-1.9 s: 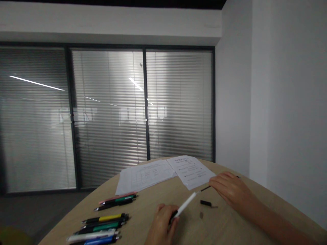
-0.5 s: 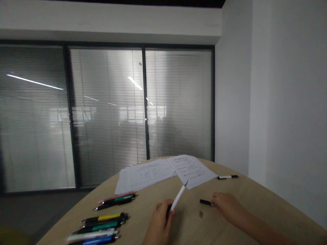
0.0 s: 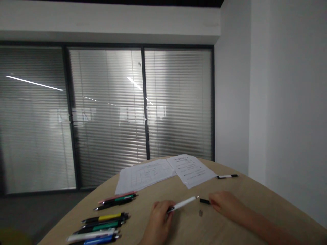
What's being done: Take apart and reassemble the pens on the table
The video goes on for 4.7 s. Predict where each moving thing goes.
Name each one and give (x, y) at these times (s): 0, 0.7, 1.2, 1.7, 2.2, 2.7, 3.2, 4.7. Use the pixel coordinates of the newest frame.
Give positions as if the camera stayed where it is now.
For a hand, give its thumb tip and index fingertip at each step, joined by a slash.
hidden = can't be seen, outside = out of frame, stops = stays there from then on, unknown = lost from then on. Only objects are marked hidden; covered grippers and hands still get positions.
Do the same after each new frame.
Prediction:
white retractable pen: (182, 204) (183, 208) (183, 207) (184, 210) (184, 210) (185, 211) (183, 206) (183, 207)
small pen spring: (207, 205) (199, 205) (199, 203) (199, 208) (199, 207) hidden hidden hidden
right hand: (214, 203)/(211, 207) (205, 209)/(201, 211) (205, 207)/(202, 208) (205, 208)/(198, 209) (205, 209)/(198, 209) (207, 212)/(196, 209) (210, 202)/(200, 195) (207, 203)/(200, 203)

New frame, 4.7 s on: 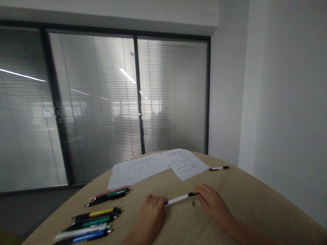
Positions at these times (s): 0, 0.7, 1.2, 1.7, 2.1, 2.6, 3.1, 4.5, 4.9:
white retractable pen: (177, 200) (178, 201) (178, 201) (178, 200) (177, 205) (177, 207) (172, 198) (175, 203) (175, 203)
black pen grip sleeve: (192, 195) (192, 195) (192, 196) (191, 195) (188, 202) (186, 207) (181, 192) (185, 201) (186, 201)
left hand: (160, 207)/(168, 204) (161, 209)/(169, 205) (162, 208)/(170, 206) (164, 207)/(171, 204) (165, 209)/(174, 207) (165, 210)/(174, 209) (163, 204)/(169, 203) (162, 208)/(169, 206) (163, 208)/(169, 207)
right hand: (200, 195)/(193, 195) (199, 196)/(192, 196) (200, 197)/(192, 197) (200, 197)/(193, 197) (198, 204)/(189, 206) (196, 211)/(187, 211) (195, 204)/(187, 197) (197, 201)/(191, 202) (196, 201)/(191, 203)

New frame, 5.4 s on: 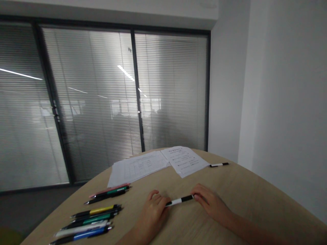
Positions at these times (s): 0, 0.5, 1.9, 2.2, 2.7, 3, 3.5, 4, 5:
black pen grip sleeve: (187, 199) (190, 202) (185, 192) (186, 194) (188, 198) (190, 202) (191, 202) (187, 196) (191, 200)
clear pen tip cone: (194, 197) (197, 200) (193, 188) (194, 191) (195, 195) (197, 199) (198, 199) (195, 192) (198, 197)
left hand: (165, 205)/(171, 205) (170, 206)/(174, 208) (165, 202)/(171, 201) (165, 203)/(172, 202) (168, 205)/(174, 206) (169, 207)/(175, 208) (171, 210)/(177, 210) (169, 206)/(174, 205) (169, 211)/(177, 209)
right hand: (195, 195)/(191, 199) (196, 196)/(190, 197) (195, 188)/(193, 185) (193, 192)/(194, 192) (193, 193)/(197, 201) (193, 192)/(200, 207) (194, 189)/(200, 209) (194, 191)/(192, 188) (195, 188)/(198, 204)

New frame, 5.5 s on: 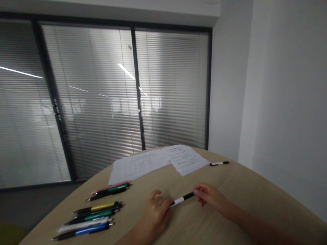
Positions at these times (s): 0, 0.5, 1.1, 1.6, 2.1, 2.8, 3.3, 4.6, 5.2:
white retractable pen: (179, 201) (180, 201) (178, 200) (178, 199) (178, 198) (182, 204) (181, 197) (144, 202) (143, 202)
black pen grip sleeve: (189, 196) (190, 197) (189, 195) (188, 195) (188, 193) (191, 198) (191, 196) (145, 216) (145, 216)
clear pen tip cone: (196, 193) (197, 195) (196, 193) (195, 192) (195, 191) (198, 195) hidden (147, 230) (147, 229)
left hand: (169, 205)/(175, 204) (170, 205)/(176, 204) (169, 203)/(175, 202) (168, 203)/(174, 202) (168, 203)/(174, 202) (174, 210)/(180, 207) (173, 200)/(175, 198) (141, 165)/(138, 183) (145, 167)/(137, 182)
right hand: (193, 191)/(195, 196) (194, 186)/(197, 199) (193, 190)/(197, 199) (193, 190)/(193, 193) (193, 191)/(193, 192) (194, 189)/(202, 202) (193, 189)/(196, 201) (194, 187)/(192, 198) (194, 188)/(192, 199)

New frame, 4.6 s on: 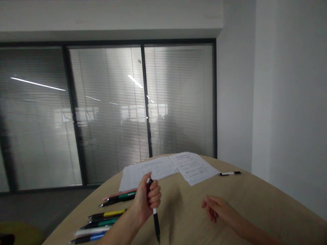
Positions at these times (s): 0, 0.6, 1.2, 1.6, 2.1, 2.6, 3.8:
white retractable pen: (154, 209) (154, 209) (154, 208) (154, 207) (155, 208) (156, 211) (191, 215)
black pen grip sleeve: (156, 224) (156, 223) (155, 222) (157, 222) (158, 222) (157, 225) (206, 230)
clear pen tip cone: (158, 238) (158, 238) (157, 237) (159, 236) (161, 237) (159, 240) (216, 240)
left hand: (151, 172)/(149, 190) (155, 174)/(149, 189) (147, 169)/(149, 188) (152, 171)/(149, 189) (154, 174)/(149, 190) (157, 178)/(150, 191) (183, 198)/(180, 198)

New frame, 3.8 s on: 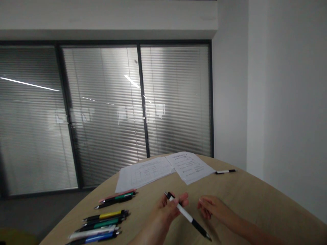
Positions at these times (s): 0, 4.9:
white retractable pen: (185, 214) (225, 174)
left hand: (178, 198)/(175, 198) (172, 217)/(177, 206)
right hand: (198, 198)/(198, 211) (216, 195)/(213, 191)

